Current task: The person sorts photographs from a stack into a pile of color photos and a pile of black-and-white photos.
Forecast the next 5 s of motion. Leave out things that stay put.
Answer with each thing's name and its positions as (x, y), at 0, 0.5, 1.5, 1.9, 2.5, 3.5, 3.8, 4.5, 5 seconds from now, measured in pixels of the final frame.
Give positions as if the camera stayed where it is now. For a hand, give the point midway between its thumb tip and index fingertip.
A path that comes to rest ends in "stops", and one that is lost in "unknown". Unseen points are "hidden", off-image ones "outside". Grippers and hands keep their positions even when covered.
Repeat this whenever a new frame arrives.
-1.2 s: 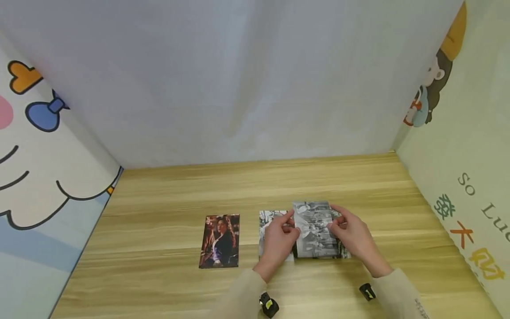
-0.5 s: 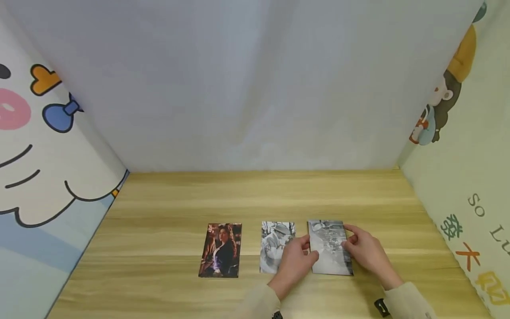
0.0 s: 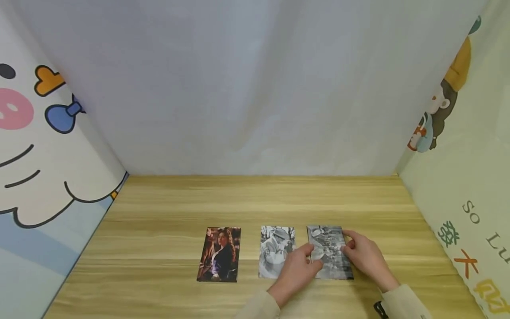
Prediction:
light black-and-white photo of a figure in a hat: (277, 251) (277, 251) (277, 251) (278, 250) (278, 248) (291, 244) (297, 243) (310, 242) (320, 245)
left hand: (311, 248) (313, 248) (264, 235) (264, 238) (256, 235) (268, 232) (273, 231) (286, 230) (295, 232)
right hand: (334, 235) (334, 235) (294, 234) (289, 235) (287, 231) (300, 226) (306, 226) (318, 227) (327, 230)

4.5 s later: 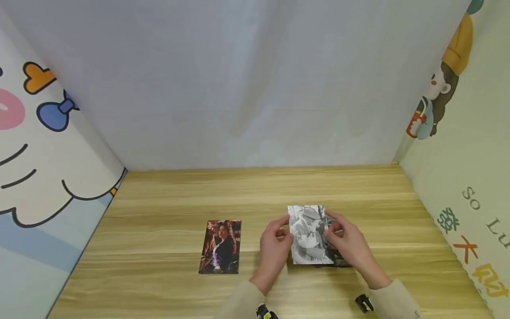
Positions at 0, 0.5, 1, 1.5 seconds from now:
light black-and-white photo of a figure in a hat: (310, 234) (320, 235) (328, 238) (329, 241)
left hand: (286, 222) (295, 223) (302, 227) (306, 234)
right hand: (318, 218) (327, 220) (333, 223) (335, 225)

